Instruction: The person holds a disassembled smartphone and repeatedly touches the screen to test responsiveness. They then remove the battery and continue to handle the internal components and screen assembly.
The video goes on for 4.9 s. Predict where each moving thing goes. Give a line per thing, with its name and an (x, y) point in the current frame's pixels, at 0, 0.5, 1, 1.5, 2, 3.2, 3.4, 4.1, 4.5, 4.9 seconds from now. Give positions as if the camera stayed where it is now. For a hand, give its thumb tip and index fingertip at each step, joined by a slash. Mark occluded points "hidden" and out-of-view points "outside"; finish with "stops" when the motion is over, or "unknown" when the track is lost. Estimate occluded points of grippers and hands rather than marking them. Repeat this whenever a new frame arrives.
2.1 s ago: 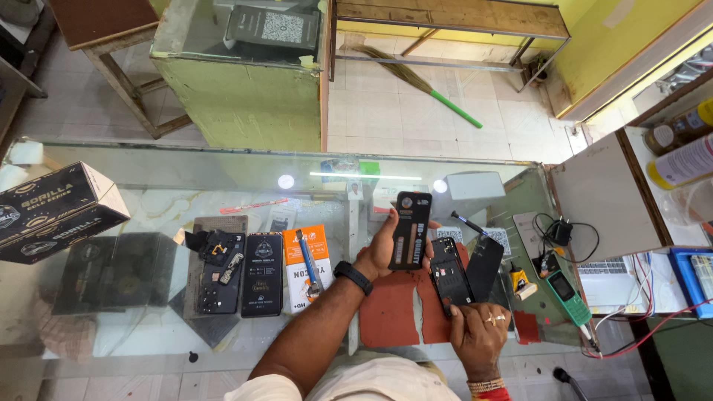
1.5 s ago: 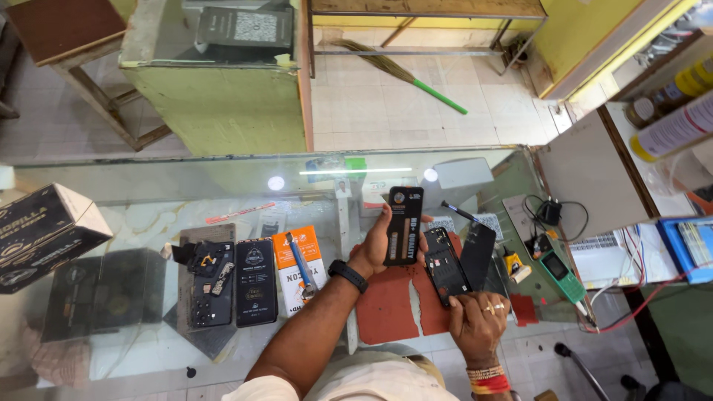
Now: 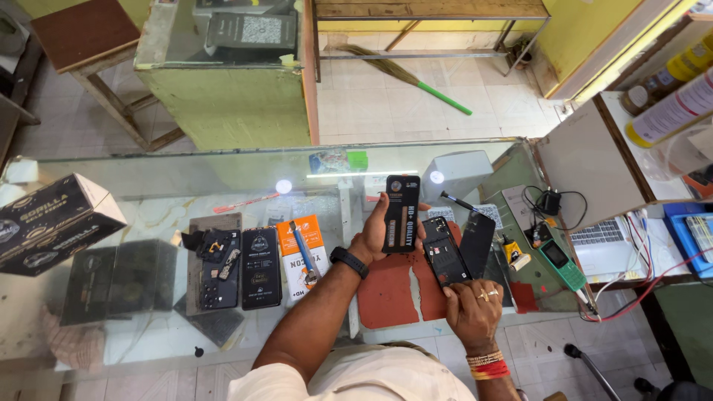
smartphone with HD+ Quality screen film: (401, 214) (401, 213) (401, 213) (399, 211) (402, 215) (402, 224) (397, 228) (405, 234) stops
left hand: (380, 185)/(434, 202) (381, 184)/(435, 202) (380, 185)/(434, 202) (375, 185)/(432, 202) (374, 192)/(434, 212) (374, 197)/(439, 218) (374, 200)/(429, 217) (386, 205)/(440, 220) stops
right hand: (446, 283)/(452, 289) (449, 284)/(454, 289) (451, 281)/(455, 288) (452, 280)/(456, 286) (452, 282)/(457, 287) (436, 241)/(430, 240) (431, 242)/(425, 241) (428, 237)/(425, 240) (429, 236)/(425, 242) (433, 235)/(429, 242)

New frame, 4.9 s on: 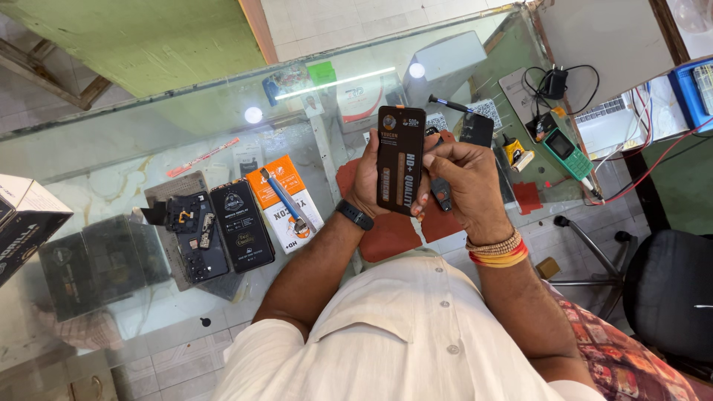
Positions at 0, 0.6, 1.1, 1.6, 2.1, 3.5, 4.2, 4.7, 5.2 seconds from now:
left hand: (368, 129)/(438, 136) (372, 128)/(444, 138) (364, 128)/(436, 133) (380, 130)/(422, 120) (387, 138)/(393, 116) (406, 143)/(406, 133) (408, 147)/(404, 138) (407, 142)/(402, 136) (402, 134)/(397, 129)
right hand: (428, 157)/(424, 167) (432, 158)/(433, 170) (420, 166)/(418, 164) (419, 166)/(430, 166) (411, 170)/(420, 167) (421, 167)/(423, 172) (421, 170)/(425, 175) (422, 164)/(422, 170) (420, 172)/(412, 169)

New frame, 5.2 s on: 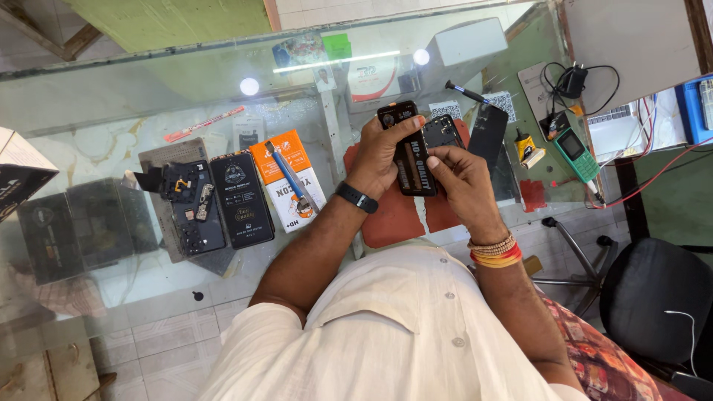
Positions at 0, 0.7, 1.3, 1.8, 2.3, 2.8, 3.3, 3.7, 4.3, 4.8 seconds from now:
smartphone with HD+ Quality screen film: (408, 148) (416, 141) (425, 129) (424, 127) (423, 126) (418, 125) (418, 123) (416, 122) stops
left hand: (417, 119)/(412, 113) (390, 98)/(415, 96) (385, 105)/(448, 114) (375, 110)/(430, 93) (371, 116)/(429, 91) (365, 120)/(419, 86) (359, 121)/(421, 83) (358, 120)/(424, 91) (362, 130)/(417, 92) (363, 127)/(421, 102)
right hand: (432, 160)/(423, 156) (442, 146)/(427, 147) (449, 145)/(433, 141) (411, 200)/(420, 167) (438, 186)/(459, 132) (407, 193)/(419, 149) (415, 200)/(423, 165) (410, 203)/(416, 167) (403, 200)/(411, 165) (405, 195)/(417, 157)

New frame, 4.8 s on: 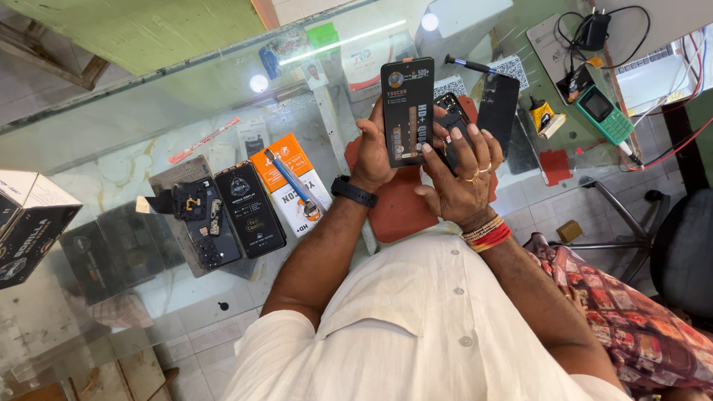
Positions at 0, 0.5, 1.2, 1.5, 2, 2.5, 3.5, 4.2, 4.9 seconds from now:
right hand: (411, 187)/(420, 145) (403, 190)/(409, 149) (405, 191)/(413, 146) (406, 190)/(412, 147) (420, 181)/(435, 139) (422, 181)/(436, 138) (395, 186)/(403, 137) (419, 179)/(439, 128) (401, 180)/(411, 133)

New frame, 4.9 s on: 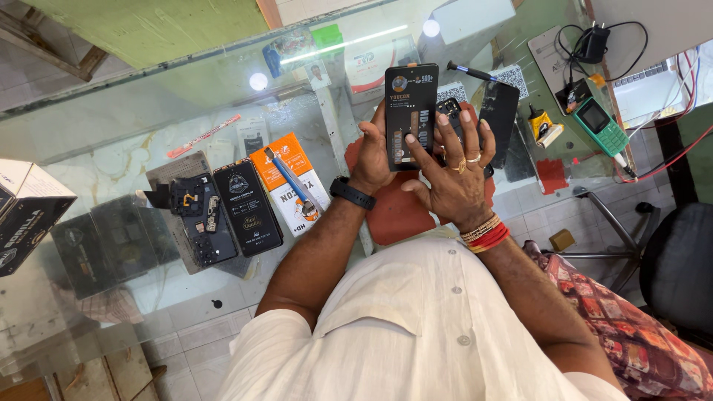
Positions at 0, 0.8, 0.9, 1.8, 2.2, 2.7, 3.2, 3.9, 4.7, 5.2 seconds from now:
left hand: (359, 126)/(411, 82) (357, 126)/(414, 85) (358, 127)/(414, 84) (359, 125)/(416, 88) (359, 125)/(416, 88) (360, 123)/(420, 90) (360, 118)/(417, 87) (361, 113)/(405, 77) (358, 108)/(406, 86) (356, 110)/(408, 86)
right hand: (400, 183)/(411, 136) (413, 194)/(421, 150) (411, 193)/(418, 150) (455, 180)/(483, 139) (473, 170)/(499, 133) (473, 168)/(501, 126) (487, 164)/(515, 124) (451, 186)/(476, 154) (482, 164)/(506, 139) (493, 194)/(505, 198)

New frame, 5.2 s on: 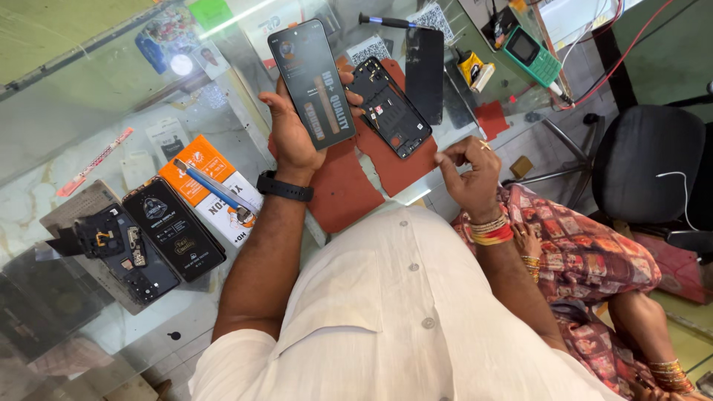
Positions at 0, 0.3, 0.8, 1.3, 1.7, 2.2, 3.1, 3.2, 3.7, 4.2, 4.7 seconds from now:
right hand: (435, 154)/(447, 156) (433, 167)/(455, 154) (429, 154)/(450, 153) (420, 128)/(433, 119) (425, 129)/(438, 120) (445, 124)/(449, 119) (445, 123)/(444, 122) stops

